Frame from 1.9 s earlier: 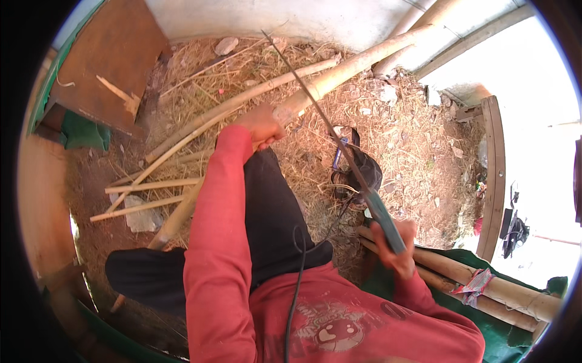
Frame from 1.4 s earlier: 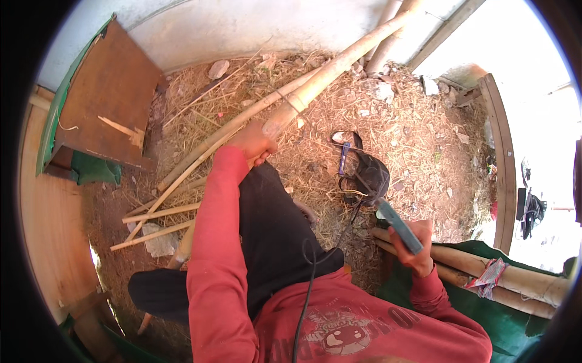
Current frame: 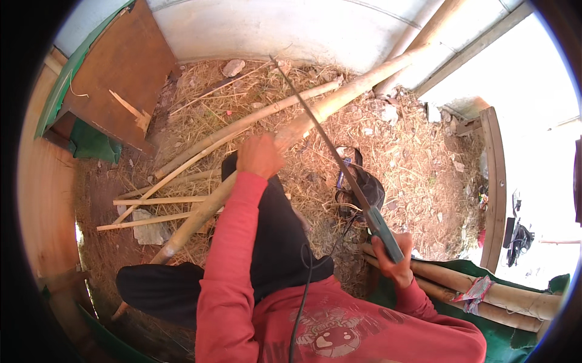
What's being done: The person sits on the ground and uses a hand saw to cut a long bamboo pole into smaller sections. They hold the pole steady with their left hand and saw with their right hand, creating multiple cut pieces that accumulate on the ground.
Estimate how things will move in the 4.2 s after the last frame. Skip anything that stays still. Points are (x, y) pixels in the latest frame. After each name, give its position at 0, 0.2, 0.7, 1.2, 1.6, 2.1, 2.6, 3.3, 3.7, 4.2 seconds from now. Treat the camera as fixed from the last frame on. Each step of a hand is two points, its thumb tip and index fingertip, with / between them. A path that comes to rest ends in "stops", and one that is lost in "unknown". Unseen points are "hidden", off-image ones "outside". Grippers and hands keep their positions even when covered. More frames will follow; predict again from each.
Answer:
hand saw with teal handle: (339, 162) (325, 137) (324, 131) (321, 134) (317, 135) (300, 126) (309, 132) (318, 139) (319, 144) (331, 170)
long thick bamboo pole: (291, 132) (290, 128) (285, 124) (286, 136) (279, 134) (280, 133) (277, 132) (285, 132) (280, 133) (280, 131)
right hand: (370, 226)/(367, 223) (356, 203)/(358, 206) (364, 190)/(372, 197) (345, 173)/(352, 178) (334, 168)/(344, 177) (309, 156)/(320, 164) (326, 168)/(332, 174) (336, 175)/(340, 180) (346, 185)/(343, 183) (357, 217)/(363, 223)

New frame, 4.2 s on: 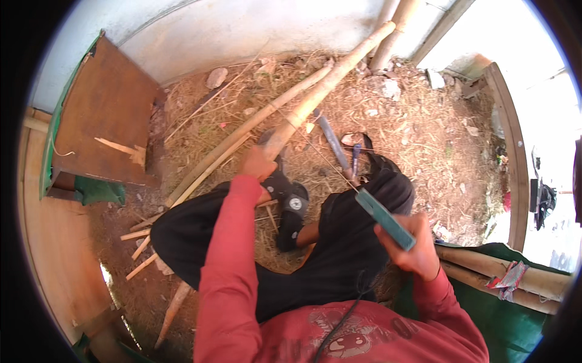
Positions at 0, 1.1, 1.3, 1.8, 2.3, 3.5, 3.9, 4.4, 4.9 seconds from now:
hand saw with teal handle: (342, 176) (328, 156) (325, 159) (336, 165) (327, 152) (353, 179) (352, 175) (323, 150) (349, 168)
long thick bamboo pole: (280, 137) (287, 141) (285, 147) (284, 145) (283, 143) (286, 146) (286, 150) (288, 142) (287, 149)
left hand: (268, 163)/(262, 156) (278, 165)/(269, 159) (277, 169)/(271, 163) (272, 166)/(267, 161) (273, 166)/(265, 166) (277, 174)/(272, 168) (278, 180)/(273, 176) (278, 174)/(271, 169) (273, 177)/(268, 169)
right hand: (378, 224)/(385, 228) (359, 201)/(371, 211) (360, 203)/(364, 205) (383, 227)/(388, 232) (369, 207)/(377, 215) (403, 244)/(406, 247) (406, 244)/(412, 249) (371, 222)/(377, 223) (402, 244)/(400, 242)

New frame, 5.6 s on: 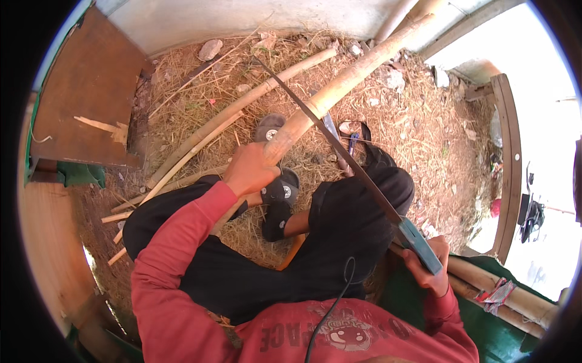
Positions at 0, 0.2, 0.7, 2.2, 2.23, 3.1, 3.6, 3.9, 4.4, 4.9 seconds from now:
hand saw with teal handle: (353, 165) (336, 139) (354, 158) (357, 172) (361, 177) (346, 161) (322, 124) (361, 171) (326, 127) (353, 173)
long thick bamboo pole: (286, 139) (287, 132) (287, 133) (285, 136) (283, 135) (289, 137) (287, 134) (285, 135) (282, 126) (277, 126)
left hand: (270, 166)/(262, 157) (270, 162)/(261, 154) (271, 167)/(266, 162) (271, 168)/(264, 155) (272, 168)/(265, 155) (274, 169)/(268, 152) (271, 167)/(265, 150) (271, 172)/(262, 157) (268, 163)/(265, 146) (262, 161)/(262, 143)
right hand: (401, 250)/(404, 253) (381, 227)/(387, 233) (400, 242)/(401, 242) (402, 250)/(405, 254) (404, 255)/(407, 259) (381, 229)/(379, 229) (359, 189)/(367, 201) (405, 253)/(407, 255) (376, 206)/(378, 213) (392, 257)/(394, 257)

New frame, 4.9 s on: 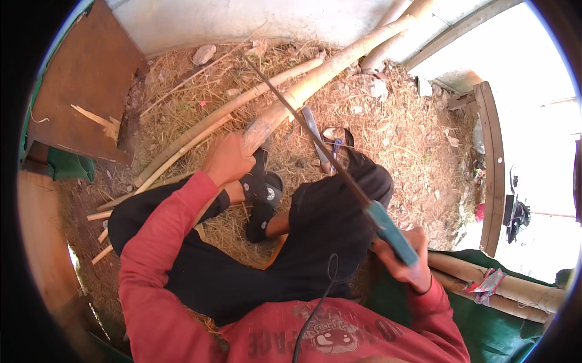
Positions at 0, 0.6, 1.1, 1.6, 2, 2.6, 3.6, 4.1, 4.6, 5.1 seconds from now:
hand saw with teal handle: (336, 166) (311, 119) (333, 159) (321, 148) (305, 119) (312, 143) (391, 110) (337, 161) (333, 170) (326, 159)
long thick bamboo pole: (265, 125) (267, 116) (260, 123) (266, 123) (262, 116) (273, 136) (276, 138) (282, 149) (272, 140) (273, 143)
left hand: (249, 158)/(249, 142) (248, 154)/(245, 141) (243, 159)/(239, 147) (247, 156)/(244, 141) (249, 158)/(246, 143) (258, 170)/(251, 156) (258, 171)/(249, 158) (268, 184)/(268, 178) (257, 174)/(257, 163) (258, 174)/(256, 162)
right hand: (377, 246)/(379, 246) (354, 198)/(361, 205) (383, 237)/(380, 239) (352, 214)/(360, 219) (341, 194)/(352, 199) (338, 204)/(339, 198) (435, 206)/(421, 215) (376, 244)/(386, 238) (369, 239)/(371, 240) (363, 230)/(370, 234)

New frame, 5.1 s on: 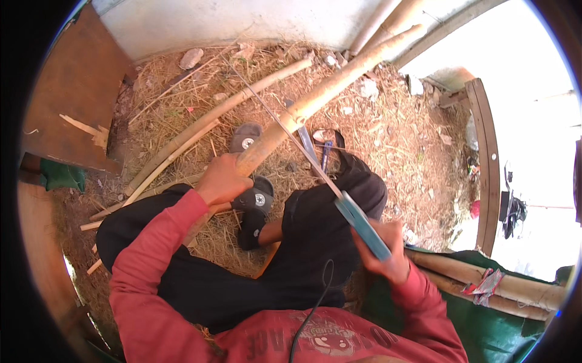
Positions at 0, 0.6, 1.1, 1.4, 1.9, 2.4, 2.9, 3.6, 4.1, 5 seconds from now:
hand saw with teal handle: (314, 164) (325, 175) (317, 158) (323, 171) (327, 177) (329, 181) (323, 169) (346, 181) (348, 193) (331, 185)
left hand: (246, 180)/(244, 168) (247, 179)/(244, 165) (244, 180)/(241, 167) (247, 179)/(243, 165) (250, 185)/(245, 174) (241, 177)/(240, 164) (239, 173)/(237, 155) (240, 176)/(238, 157) (240, 176)/(236, 158) (236, 176)/(233, 163)
right hand: (355, 236)/(361, 240) (369, 252)/(370, 255) (362, 241)/(365, 245) (372, 247)/(370, 247) (375, 266)/(376, 262) (377, 266)/(379, 268) (379, 250)/(379, 254) (400, 270)/(402, 272) (393, 278)/(391, 270) (373, 261)/(374, 261)

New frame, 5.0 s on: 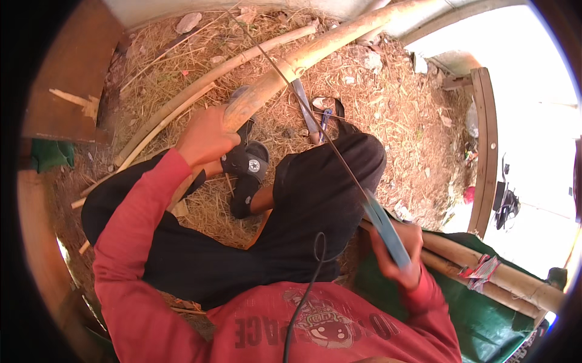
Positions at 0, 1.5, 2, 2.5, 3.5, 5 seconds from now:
hand saw with teal handle: (335, 150) (333, 119) (326, 123) (324, 122) (330, 132) (338, 128)
right hand: (375, 235)/(376, 235) (385, 221)/(385, 222) (380, 220)/(376, 206) (369, 219)/(362, 207) (358, 216)/(362, 211) (381, 238)/(384, 233)

